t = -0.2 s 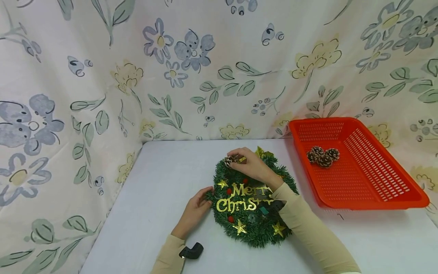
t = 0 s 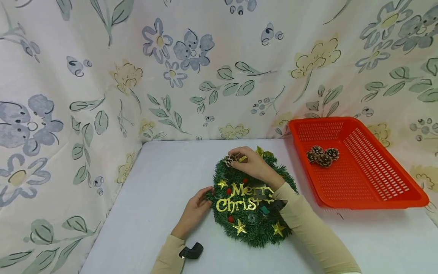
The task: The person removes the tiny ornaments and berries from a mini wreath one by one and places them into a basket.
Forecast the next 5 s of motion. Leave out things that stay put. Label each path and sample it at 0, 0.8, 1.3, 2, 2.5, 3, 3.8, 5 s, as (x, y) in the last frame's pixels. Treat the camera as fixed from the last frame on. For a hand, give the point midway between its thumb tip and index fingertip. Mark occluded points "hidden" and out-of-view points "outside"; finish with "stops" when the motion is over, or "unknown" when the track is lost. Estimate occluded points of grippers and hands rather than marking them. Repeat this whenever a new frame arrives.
white-tipped pine cone: (231, 161) (236, 156) (238, 153) (243, 148) (248, 146) (258, 144) (280, 141) (307, 137)
right hand: (229, 159) (234, 156) (235, 153) (242, 148) (247, 145) (257, 143) (278, 139) (307, 135)

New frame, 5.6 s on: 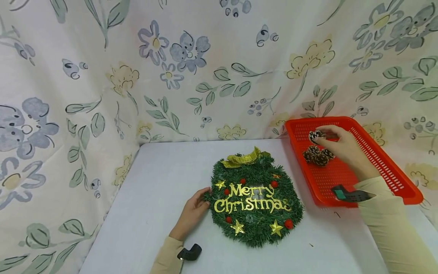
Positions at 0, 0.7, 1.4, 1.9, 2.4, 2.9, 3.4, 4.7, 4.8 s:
white-tipped pine cone: (315, 136) (325, 138) (332, 141) (333, 144) (334, 146) (331, 152) hidden hidden hidden
right hand: (316, 134) (325, 135) (332, 137) (335, 140) (336, 142) (336, 142) (336, 141) (316, 136) (314, 137)

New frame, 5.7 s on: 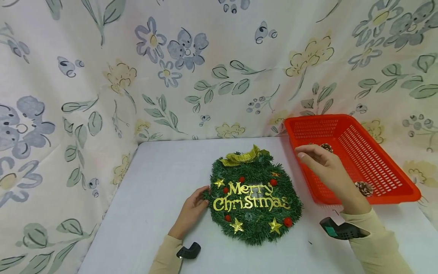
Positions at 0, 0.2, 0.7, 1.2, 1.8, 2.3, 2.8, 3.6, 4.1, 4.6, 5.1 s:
right hand: (298, 154) (296, 161) (292, 177) (288, 192) (287, 203) (286, 209) (286, 215) (285, 222) (285, 221) (287, 219) (287, 218)

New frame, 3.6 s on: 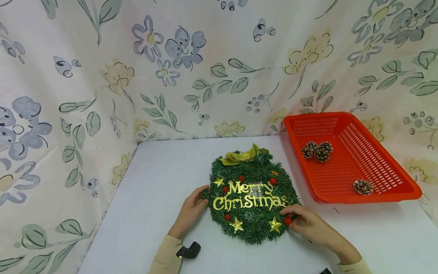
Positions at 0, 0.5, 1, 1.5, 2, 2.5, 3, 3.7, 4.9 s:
small red berry ornament: (287, 221) (287, 219) (289, 216) (289, 215) (290, 212) (288, 209) (286, 204) (279, 196) (270, 187)
right hand: (285, 221) (285, 221) (286, 218) (287, 217) (287, 214) (287, 211) (284, 207) (277, 199) (268, 190)

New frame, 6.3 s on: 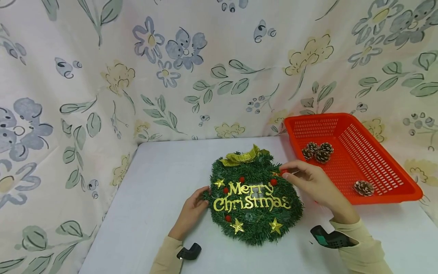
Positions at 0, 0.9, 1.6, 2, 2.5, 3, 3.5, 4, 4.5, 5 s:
small red berry ornament: (284, 172) (299, 158) (309, 148) (314, 143) (316, 142) (318, 143) (317, 145) hidden hidden hidden
right hand: (283, 174) (298, 159) (308, 151) (313, 144) (315, 141) (316, 143) (316, 145) stops

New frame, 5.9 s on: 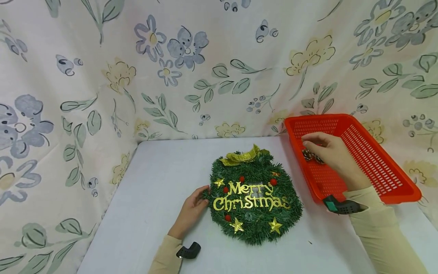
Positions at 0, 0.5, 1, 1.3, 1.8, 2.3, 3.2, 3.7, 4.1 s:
right hand: (303, 142) (293, 142) (284, 147) (278, 149) (274, 154) (272, 159) (268, 164) stops

